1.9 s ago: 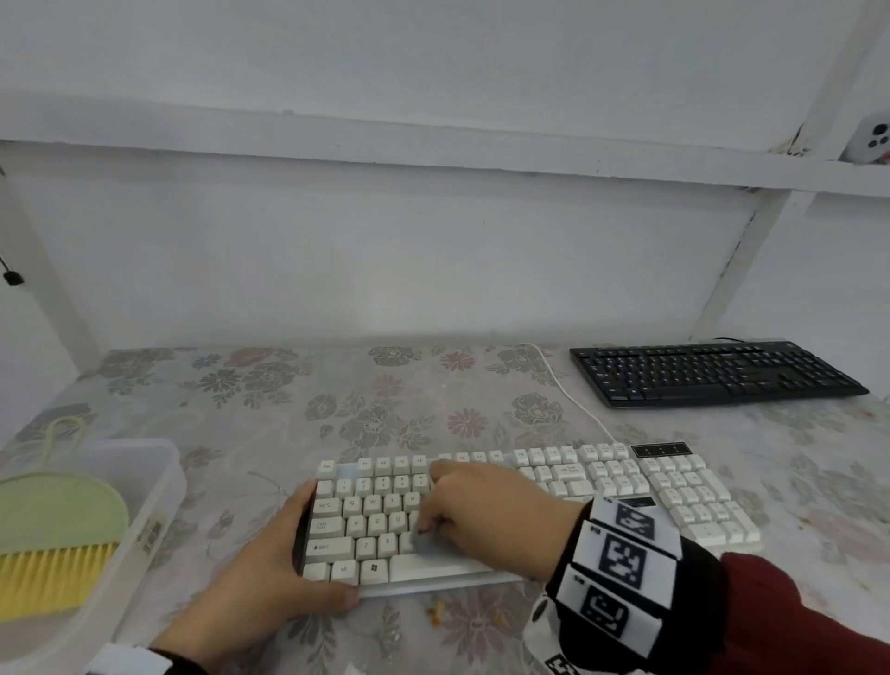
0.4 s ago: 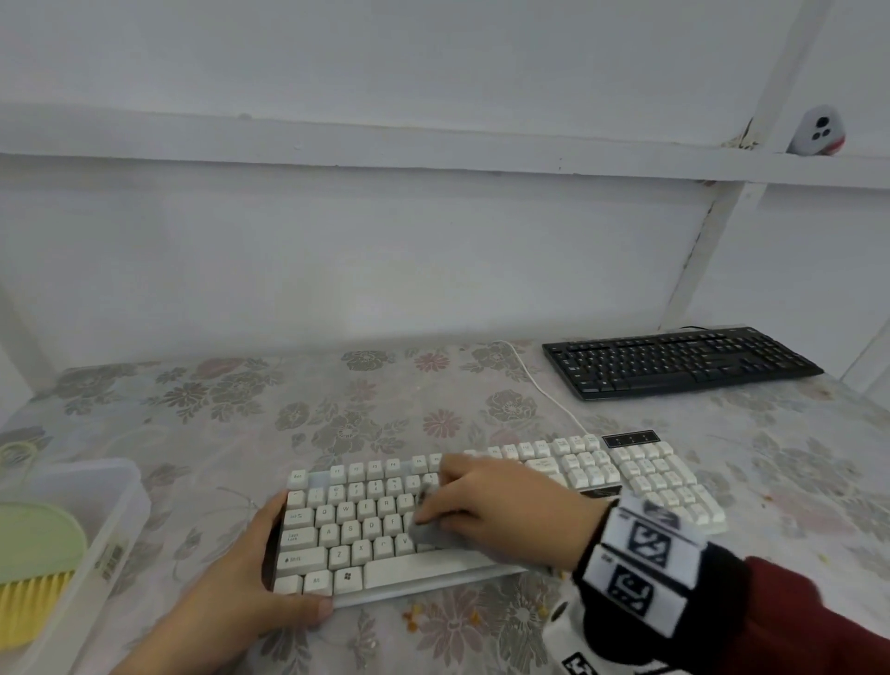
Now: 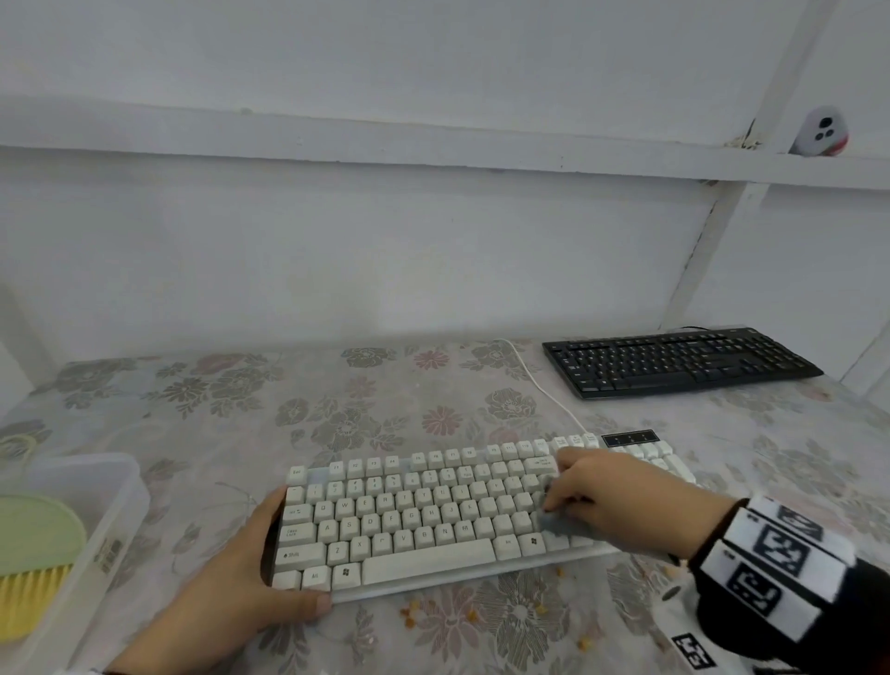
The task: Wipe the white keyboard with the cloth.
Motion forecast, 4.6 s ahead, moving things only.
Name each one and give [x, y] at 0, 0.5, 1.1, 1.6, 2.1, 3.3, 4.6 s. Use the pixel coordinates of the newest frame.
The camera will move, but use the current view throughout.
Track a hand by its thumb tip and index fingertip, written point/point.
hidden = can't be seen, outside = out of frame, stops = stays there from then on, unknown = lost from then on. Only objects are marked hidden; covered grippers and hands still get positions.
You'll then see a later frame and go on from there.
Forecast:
grey cloth: [560, 520] [586, 513] [621, 495] [621, 502] [621, 510] [677, 468] [306, 568]
left hand: [330, 624]/[323, 485] [334, 616]/[320, 491] [339, 612]/[320, 484] [331, 620]/[320, 480] [336, 615]/[318, 481] [334, 641]/[324, 483] [343, 632]/[329, 487]
right hand: [537, 514]/[546, 518] [567, 504]/[561, 503] [611, 482]/[614, 485] [724, 574]/[685, 542] [611, 495]/[598, 499] [658, 470]/[662, 485] [297, 556]/[288, 556]

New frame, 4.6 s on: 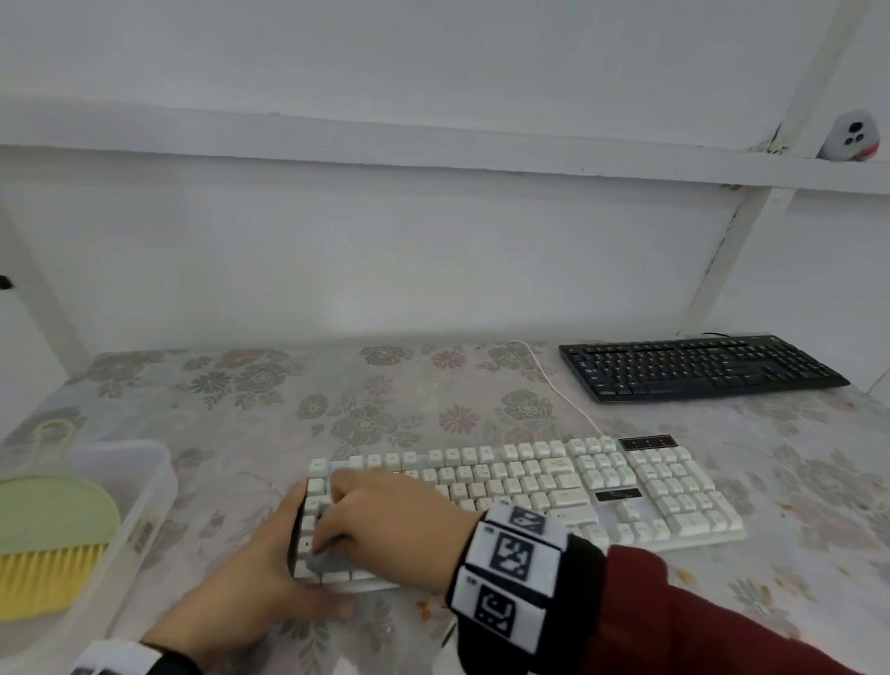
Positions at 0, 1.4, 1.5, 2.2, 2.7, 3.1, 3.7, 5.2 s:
grey cloth: [327, 557] [321, 580] [336, 575] [440, 537] [386, 558] [520, 555] [552, 547] [630, 549]
left hand: [362, 620]/[350, 479] [356, 637]/[341, 481] [350, 623]/[344, 474] [361, 609]/[353, 472] [357, 610]/[347, 469] [356, 579]/[343, 474] [366, 594]/[352, 468] [360, 606]/[341, 461]
right hand: [319, 544]/[310, 544] [319, 561]/[301, 567] [358, 560]/[332, 573] [412, 534]/[413, 531] [409, 563]/[371, 571] [563, 611]/[530, 611] [534, 557]/[521, 539] [645, 601]/[619, 577]

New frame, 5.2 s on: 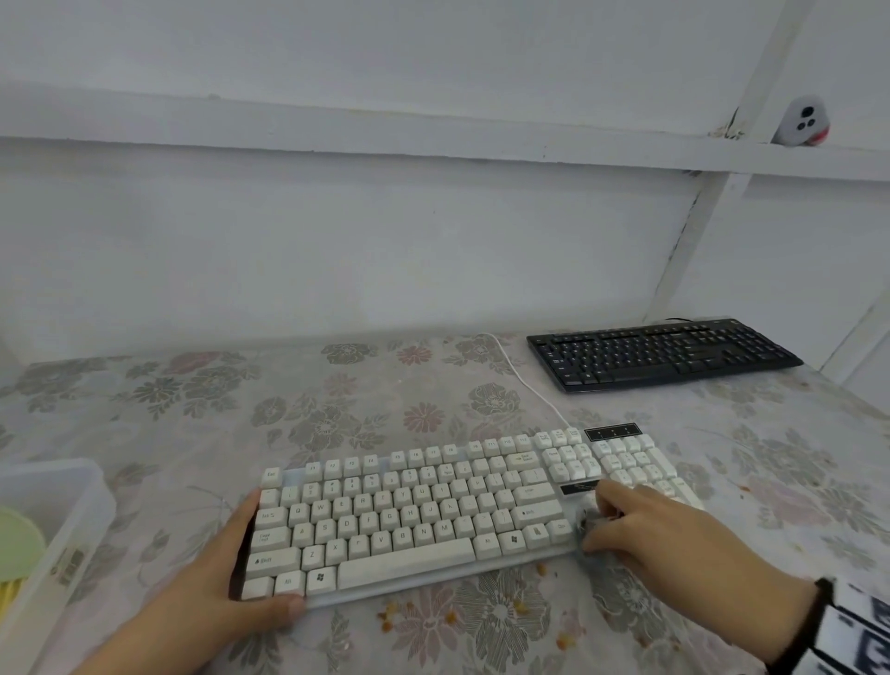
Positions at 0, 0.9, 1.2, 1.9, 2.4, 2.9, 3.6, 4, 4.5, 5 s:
grey cloth: [595, 543] [626, 530] [660, 508] [698, 516] [694, 527] [659, 527] [731, 547] [683, 567] [587, 565] [419, 646]
left hand: [305, 632]/[291, 471] [303, 639]/[295, 475] [305, 637]/[297, 471] [300, 649]/[297, 474] [303, 653]/[304, 474] [302, 655]/[303, 476] [301, 655]/[302, 477] [295, 647]/[296, 474] [298, 646]/[297, 480] [307, 622]/[292, 473]
right hand: [610, 595]/[584, 572] [619, 526]/[599, 527] [638, 494]/[639, 516] [672, 510]/[687, 519] [679, 525]/[667, 529] [659, 533]/[643, 532] [719, 500]/[720, 537] [651, 517]/[668, 544] [560, 525]/[572, 547] [408, 598]/[398, 593]

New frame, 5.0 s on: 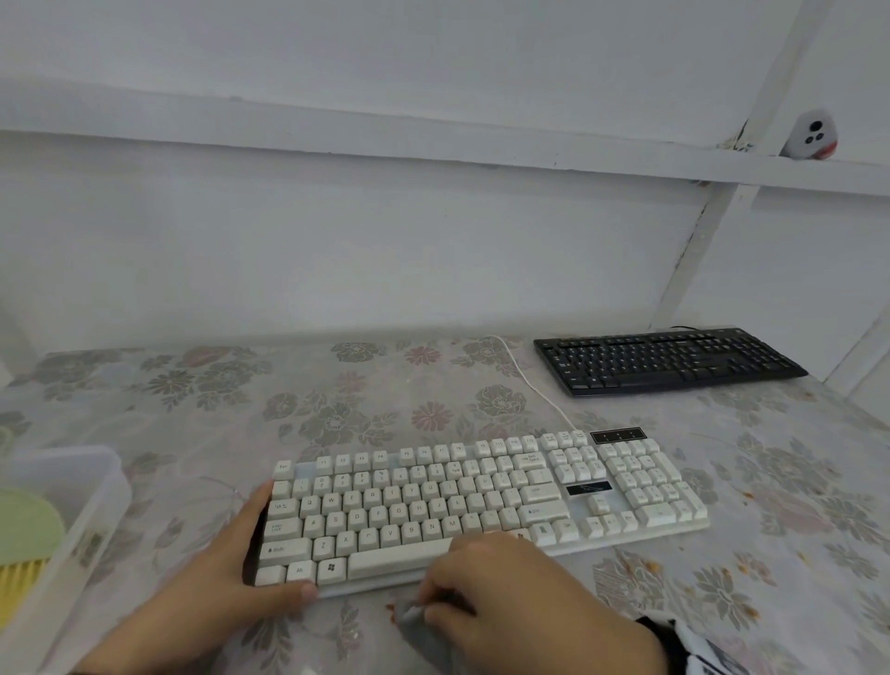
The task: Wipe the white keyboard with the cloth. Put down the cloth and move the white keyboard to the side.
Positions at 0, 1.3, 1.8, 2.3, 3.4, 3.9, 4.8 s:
grey cloth: [428, 636] [454, 600] [155, 528] [39, 532] [53, 552] [19, 581] [54, 519]
green brush with yellow bristles: [19, 546] [19, 546] [19, 546] [19, 546] outside outside outside
left hand: [321, 608]/[306, 465] [315, 590]/[300, 464] unknown
right hand: [419, 589]/[408, 585] [428, 568]/[433, 546] [112, 492]/[111, 471] [0, 547]/[11, 534] [16, 596]/[56, 548] outside/[39, 490] [622, 526]/[628, 454]

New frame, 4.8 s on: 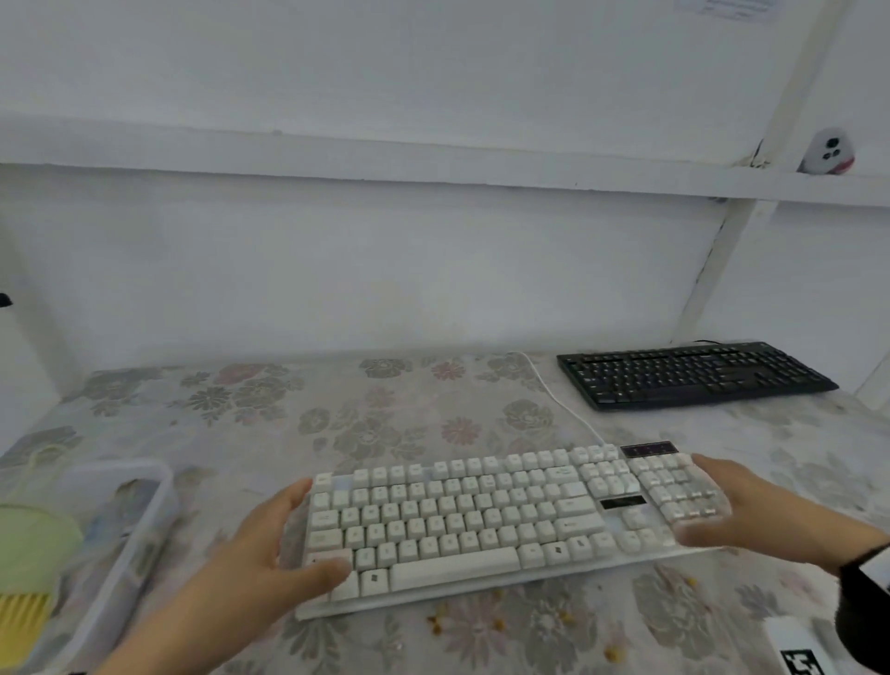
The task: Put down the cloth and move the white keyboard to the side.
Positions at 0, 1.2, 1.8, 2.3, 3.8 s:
white keyboard: [517, 523] [512, 519] [457, 505] [439, 476] [423, 389]
left hand: [374, 579]/[343, 481] [368, 615]/[339, 487] [317, 609]/[273, 490] [303, 540]/[268, 469] [316, 418]/[287, 397]
right hand: [663, 539]/[664, 467] [690, 547]/[682, 458] [625, 526]/[617, 470] [598, 496]/[587, 451] [543, 402]/[553, 390]

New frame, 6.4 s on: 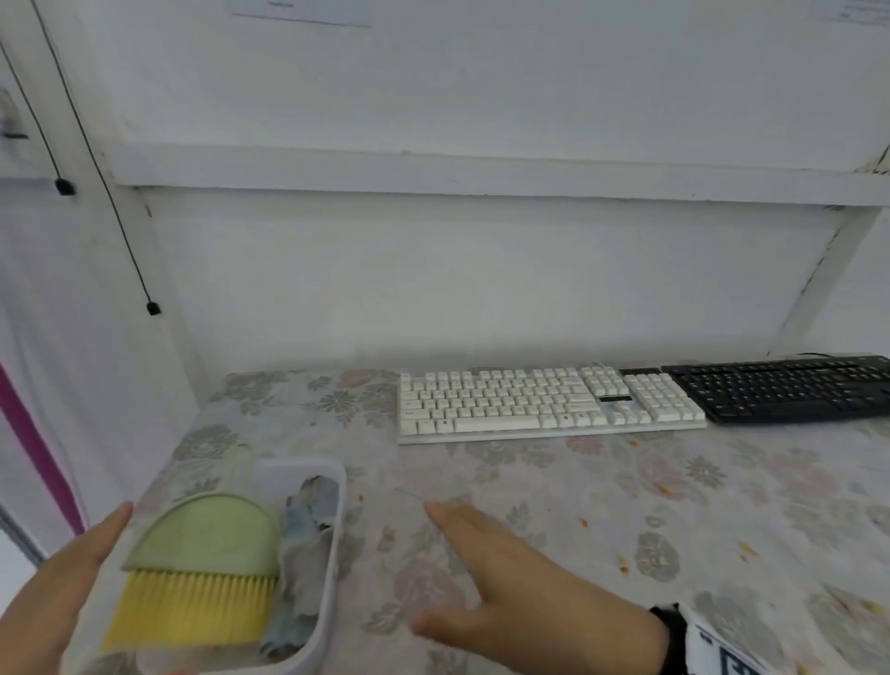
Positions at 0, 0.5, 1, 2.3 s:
grey cloth: [303, 564] [303, 564] [306, 535] [352, 397]
green brush with yellow bristles: [202, 564] [202, 564] [222, 518] [295, 395]
clear plastic tub: [243, 578] [289, 571] [253, 546] [317, 413]

